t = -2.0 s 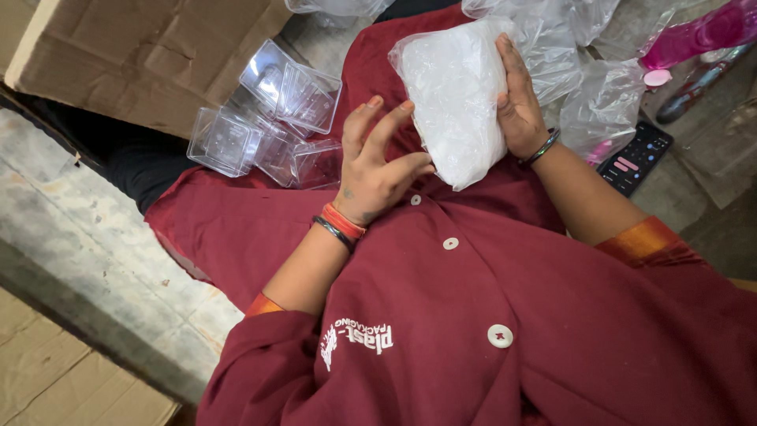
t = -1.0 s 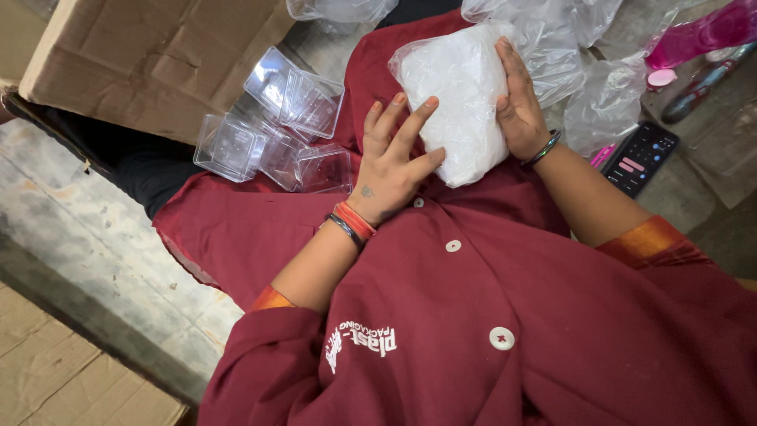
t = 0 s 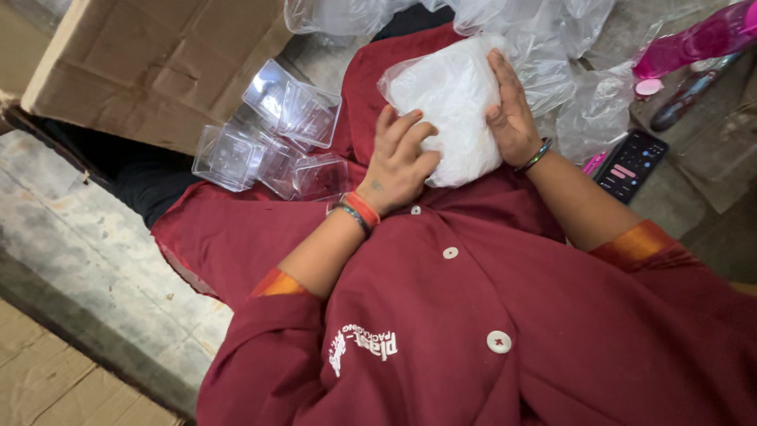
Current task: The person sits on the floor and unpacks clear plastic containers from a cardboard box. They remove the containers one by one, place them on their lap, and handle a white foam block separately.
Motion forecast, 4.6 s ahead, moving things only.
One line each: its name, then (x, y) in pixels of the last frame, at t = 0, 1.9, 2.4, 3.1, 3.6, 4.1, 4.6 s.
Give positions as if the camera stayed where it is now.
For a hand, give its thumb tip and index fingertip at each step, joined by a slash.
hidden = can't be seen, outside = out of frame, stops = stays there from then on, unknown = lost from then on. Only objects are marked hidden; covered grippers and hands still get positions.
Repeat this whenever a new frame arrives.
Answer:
thick white bundle of plastic bags: (452, 109) (414, 120) (572, 59) (589, 62) stops
thin stack of white plastic bags: hidden hidden (240, 213) (422, 123) (441, 135) (445, 142) (430, 139)
right hand: (491, 110)/(496, 57) (432, 151)/(424, 127) (525, 92)/(571, 36) (491, 97)/(483, 77) (501, 103)/(497, 98) (403, 175)/(399, 110) (491, 114)/(511, 78)

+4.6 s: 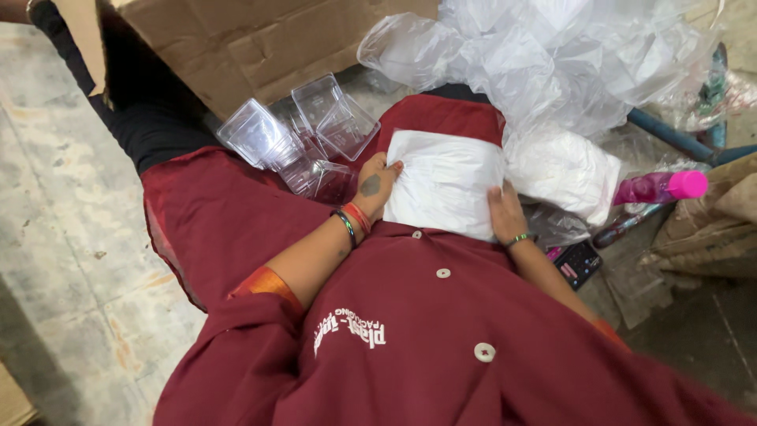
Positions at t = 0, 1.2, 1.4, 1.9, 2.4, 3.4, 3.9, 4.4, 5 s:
thin stack of white plastic bags: (444, 183) (463, 221) stops
single translucent plastic bag: hidden (426, 179) (430, 183) (421, 202) (349, 190) (344, 199) (343, 201) (369, 204) (406, 134)
left hand: (402, 161)/(402, 163) (414, 139)/(414, 147) (408, 139)/(408, 151) (355, 195)/(356, 188) (309, 166)/(304, 155) (314, 181)/(322, 176) (306, 179)/(317, 175) (334, 169)/(343, 167) (302, 133)/(266, 103)
right hand: (488, 186)/(506, 167) (437, 123)/(437, 128) (454, 131)/(444, 139) (418, 180)/(419, 181) (358, 186)/(365, 181) (365, 201)/(363, 187) (366, 180)/(363, 167) (392, 181)/(389, 166) (431, 129)/(415, 141)

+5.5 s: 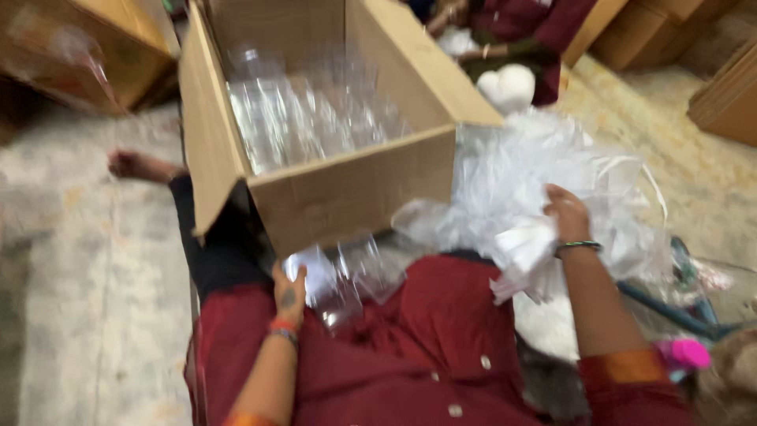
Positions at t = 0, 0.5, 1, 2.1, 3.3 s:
left hand: (304, 259)/(277, 252) (307, 261)/(286, 267) (312, 277)/(292, 276) (360, 305)/(357, 303) (301, 266)/(290, 258)
right hand: (545, 189)/(538, 190) (375, 293)/(395, 252) (385, 285)/(398, 256) (364, 255)/(376, 261) (364, 266)/(375, 274)

